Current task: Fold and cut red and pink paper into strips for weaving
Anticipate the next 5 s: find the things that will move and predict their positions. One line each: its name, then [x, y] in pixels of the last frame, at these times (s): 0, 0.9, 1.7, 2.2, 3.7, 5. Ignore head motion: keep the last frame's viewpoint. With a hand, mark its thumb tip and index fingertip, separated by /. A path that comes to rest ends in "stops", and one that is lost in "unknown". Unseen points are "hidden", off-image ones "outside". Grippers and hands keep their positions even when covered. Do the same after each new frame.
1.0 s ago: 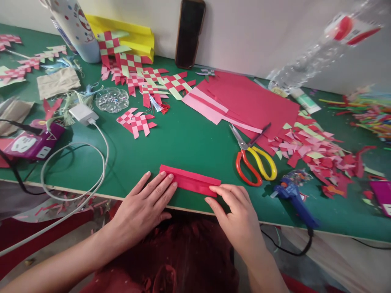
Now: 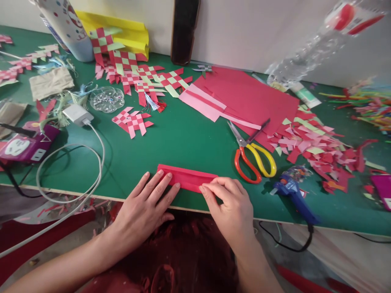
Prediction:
folded red paper strip: [188, 179] [187, 179] [188, 181] [195, 176] [193, 180] [198, 174]
left hand: [174, 215]/[177, 186] [174, 214]/[177, 186] [161, 209]/[163, 182] [175, 214]/[173, 188] [175, 185]/[175, 186] [180, 170]/[174, 176]
right hand: [205, 187]/[204, 187] [206, 188]/[210, 190] [213, 190]/[216, 191] [171, 211]/[176, 188] [208, 190]/[203, 183] [211, 178]/[214, 179]

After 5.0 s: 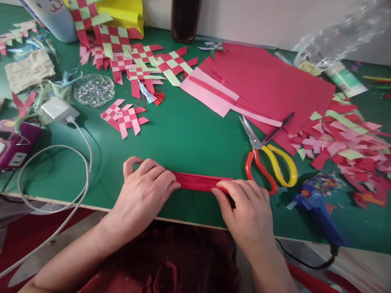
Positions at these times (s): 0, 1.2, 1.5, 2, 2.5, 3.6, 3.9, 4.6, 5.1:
folded red paper strip: [199, 182] [198, 182] [200, 184] [203, 186] [203, 187] [199, 186] [198, 187] [198, 187] [193, 190]
left hand: [178, 179]/[171, 185] [167, 179]/[178, 180] [178, 187]/[187, 182] [181, 193]/[189, 184] [179, 192]/[193, 184] [187, 229]/[191, 189] [187, 228]/[191, 190] [186, 225]/[184, 189] [175, 196]/[178, 191]
right hand: [214, 188]/[218, 188] [220, 186]/[221, 186] [224, 187]/[222, 188] [232, 191]/[224, 190] [228, 191]/[223, 186] [231, 199]/[232, 200] [208, 217]/[199, 201] [213, 218]/[208, 199] [215, 205]/[206, 193]

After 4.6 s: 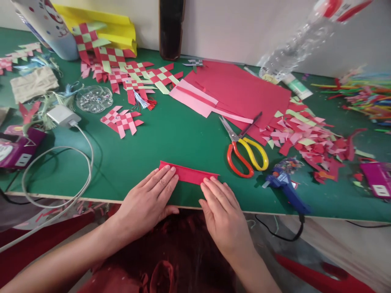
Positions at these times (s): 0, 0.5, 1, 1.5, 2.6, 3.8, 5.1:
left hand: [180, 208]/[177, 177] [170, 183]/[172, 180] [168, 175]/[169, 176] [167, 172]/[168, 173] [167, 169]/[176, 169] [168, 176]/[166, 177] [181, 171]/[177, 168]
right hand: [203, 199]/[198, 183] [204, 188]/[196, 179] [205, 181]/[201, 179] [205, 176]/[203, 173] [208, 173]/[205, 172] [202, 185]/[196, 174] [204, 169]/[200, 168]

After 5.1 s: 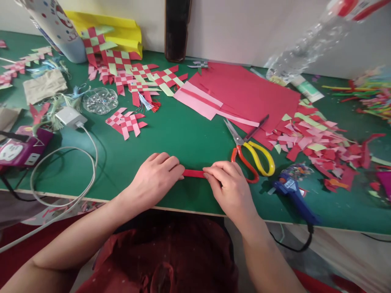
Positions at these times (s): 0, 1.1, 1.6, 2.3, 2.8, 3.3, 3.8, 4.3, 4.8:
folded red paper strip: [193, 173] [193, 153] [190, 162] [183, 162] [193, 156] [203, 145] [208, 142] [201, 150] [198, 144]
left hand: [183, 175]/[179, 172] [198, 139]/[199, 159] [200, 140]/[205, 162] [204, 143]/[198, 163] [202, 150]/[203, 166] [201, 147]/[205, 161] [202, 148]/[207, 161] [203, 154]/[205, 168] [197, 144]/[200, 161]
right hand: [207, 173]/[203, 172] [204, 137]/[199, 141] [204, 141]/[204, 153] [205, 137]/[195, 143] [212, 132]/[209, 140] [210, 132]/[212, 142] [217, 129]/[217, 139] [212, 133]/[213, 143] [198, 144]/[200, 155]

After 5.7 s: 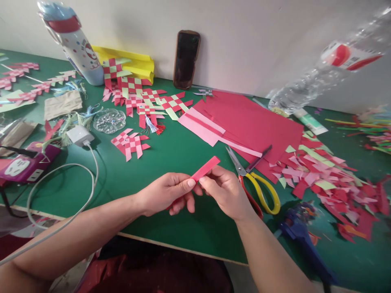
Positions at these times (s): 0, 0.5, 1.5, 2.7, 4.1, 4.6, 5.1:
folded red paper strip: [194, 179] [194, 177] [217, 168] [187, 219] [178, 224] stops
left hand: [200, 179]/[200, 195] [199, 180]/[195, 194] [198, 182]/[202, 192] [174, 204]/[172, 209] [159, 248]/[164, 222] [157, 251]/[163, 224] [142, 240]/[152, 221]
right hand: [201, 176]/[200, 185] [197, 177]/[195, 178] [222, 159]/[222, 168] [206, 228]/[203, 226] [195, 240]/[192, 236] [161, 255]/[159, 229] [190, 251]/[181, 238]

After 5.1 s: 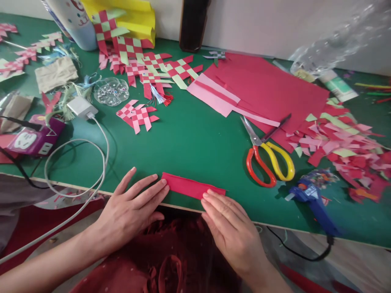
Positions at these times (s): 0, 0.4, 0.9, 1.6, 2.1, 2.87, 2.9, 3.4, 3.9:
left hand: [161, 205]/[169, 189] [170, 182]/[173, 183] [165, 194]/[171, 192] [172, 186]/[168, 188] [167, 189]/[166, 194] [169, 184]/[163, 187] [169, 184]/[163, 187] [168, 182]/[163, 183] [184, 224]/[200, 217]
right hand: [207, 212]/[199, 201] [205, 197]/[199, 192] [209, 206]/[205, 198] [213, 201]/[216, 203] [216, 202]/[213, 203] [212, 195]/[215, 201] [211, 195]/[214, 201] [212, 195]/[214, 201] [210, 194]/[215, 198]

